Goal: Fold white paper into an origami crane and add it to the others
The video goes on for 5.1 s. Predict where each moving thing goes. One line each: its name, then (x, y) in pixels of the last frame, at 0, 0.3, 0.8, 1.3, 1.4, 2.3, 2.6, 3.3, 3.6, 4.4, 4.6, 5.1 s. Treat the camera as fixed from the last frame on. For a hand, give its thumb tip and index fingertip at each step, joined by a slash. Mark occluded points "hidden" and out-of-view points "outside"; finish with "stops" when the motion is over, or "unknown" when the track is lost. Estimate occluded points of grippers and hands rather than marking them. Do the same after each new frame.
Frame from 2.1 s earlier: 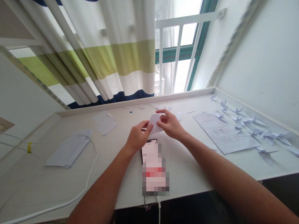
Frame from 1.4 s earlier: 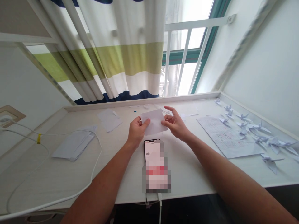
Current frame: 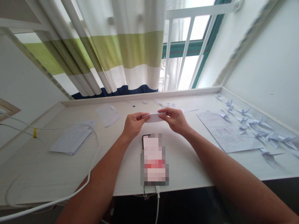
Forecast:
small white origami paper: (154, 118) (154, 118) (155, 120) (156, 122) (155, 123) (150, 117) (156, 124) (155, 117) (156, 118) (155, 120) (155, 119) (153, 113)
left hand: (152, 116)/(150, 113) (151, 115)/(149, 115) (152, 114)/(151, 117) (154, 117)/(152, 118) (154, 117)/(153, 118) (146, 111)/(145, 114) (153, 117)/(152, 119) (151, 113)/(144, 111) (153, 114)/(146, 110) (153, 116)/(147, 109) (152, 116)/(143, 105) (151, 114)/(147, 106)
right hand: (158, 114)/(157, 112) (158, 113)/(158, 114) (159, 114)/(159, 115) (157, 116)/(158, 118) (157, 116)/(158, 119) (165, 106)/(164, 112) (159, 114)/(153, 126) (160, 108)/(149, 113) (158, 112)/(151, 113) (158, 116)/(150, 116) (158, 117)/(154, 111) (159, 114)/(157, 108)

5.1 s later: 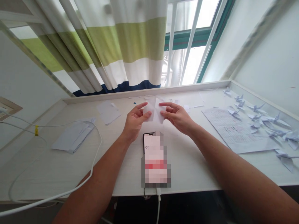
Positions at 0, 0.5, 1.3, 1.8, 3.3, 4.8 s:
small white origami paper: (154, 110) (154, 112) (154, 118) (155, 119) (156, 122) (156, 122)
left hand: (152, 111)/(147, 103) (153, 114)/(149, 106) (153, 114)/(149, 114) (152, 114)/(150, 116) (157, 118)/(155, 120) (155, 117)/(154, 118)
right hand: (160, 111)/(158, 105) (160, 112)/(159, 108) (159, 112)/(158, 113) (160, 111)/(159, 114) (157, 117)/(157, 119) (158, 116)/(157, 119)

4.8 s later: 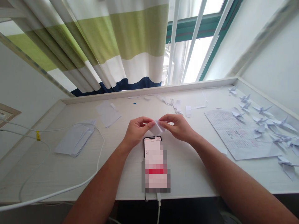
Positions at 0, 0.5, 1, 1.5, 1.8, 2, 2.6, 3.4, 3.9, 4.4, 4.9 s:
small white origami paper: (156, 127) (156, 128) (157, 127) (159, 128) (159, 126) (159, 125) (159, 123) (161, 121) (161, 122) (162, 120) (159, 122)
left hand: (155, 122)/(154, 122) (157, 123)/(153, 121) (156, 123)/(155, 125) (162, 128)/(158, 128) (163, 129)/(158, 128) (162, 128)/(160, 127) (160, 123)/(160, 126) (158, 121)/(161, 122) (160, 127)/(157, 118) (161, 127)/(157, 126) (162, 126)/(152, 118)
right hand: (158, 121)/(158, 124) (156, 124)/(155, 128) (156, 123)/(156, 126) (159, 119)/(161, 124) (159, 117)/(162, 122) (158, 116)/(161, 120) (160, 114)/(164, 120) (165, 111)/(166, 116) (164, 112)/(166, 118) (164, 112)/(166, 118) (158, 116)/(160, 120)

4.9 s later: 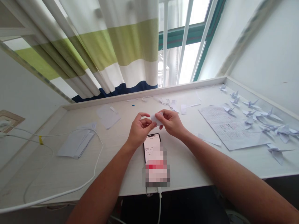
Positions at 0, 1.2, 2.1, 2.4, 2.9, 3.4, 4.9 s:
small white origami paper: (156, 119) (158, 122) (153, 117) (150, 115) (148, 115) (151, 116) (155, 116)
left hand: (158, 123)/(150, 116) (162, 127)/(158, 127) (157, 120)/(157, 120) (153, 117)/(152, 119) (146, 113)/(152, 116) (154, 119)/(156, 119) (152, 116)/(156, 121)
right hand: (155, 113)/(156, 118) (153, 120)/(154, 121) (155, 113)/(157, 119) (157, 112)/(155, 114) (155, 117)/(150, 116) (157, 115)/(156, 117) (157, 114)/(157, 108)

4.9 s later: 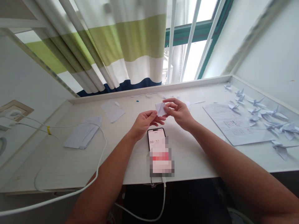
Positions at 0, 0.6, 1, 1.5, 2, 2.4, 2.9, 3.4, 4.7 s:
small white origami paper: (161, 110) (161, 111) (163, 112) (162, 111) (160, 110) (151, 118) stops
left hand: (159, 110)/(162, 115) (160, 113)/(161, 113) (159, 112)/(157, 108) (161, 112)/(157, 115) (158, 111)/(155, 111) (148, 117)/(148, 118) (148, 120)/(148, 122) (150, 122)/(149, 123) (152, 124)/(158, 123)
right hand: (163, 107)/(163, 103) (163, 107)/(165, 105) (163, 106)/(165, 105) (163, 106)/(166, 107) (164, 108)/(158, 106) (155, 120)/(150, 119) (155, 120)/(151, 121) (155, 119)/(153, 121) (156, 116)/(156, 119)

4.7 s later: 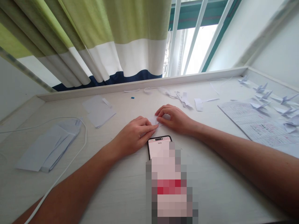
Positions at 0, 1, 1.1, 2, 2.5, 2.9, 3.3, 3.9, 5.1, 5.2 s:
left hand: (154, 130)/(162, 127) (154, 132)/(159, 133) (153, 132)/(159, 132) (153, 132)/(160, 130) (154, 132)/(159, 131) (153, 133)/(160, 130) (151, 133)/(158, 128) (151, 132)/(158, 130) stops
right hand: (158, 117)/(159, 122) (158, 117)/(159, 121) (158, 117)/(158, 121) (159, 117)/(157, 117) (158, 117)/(157, 117) (161, 115)/(157, 117) (159, 119)/(157, 120) (159, 118)/(157, 116) stops

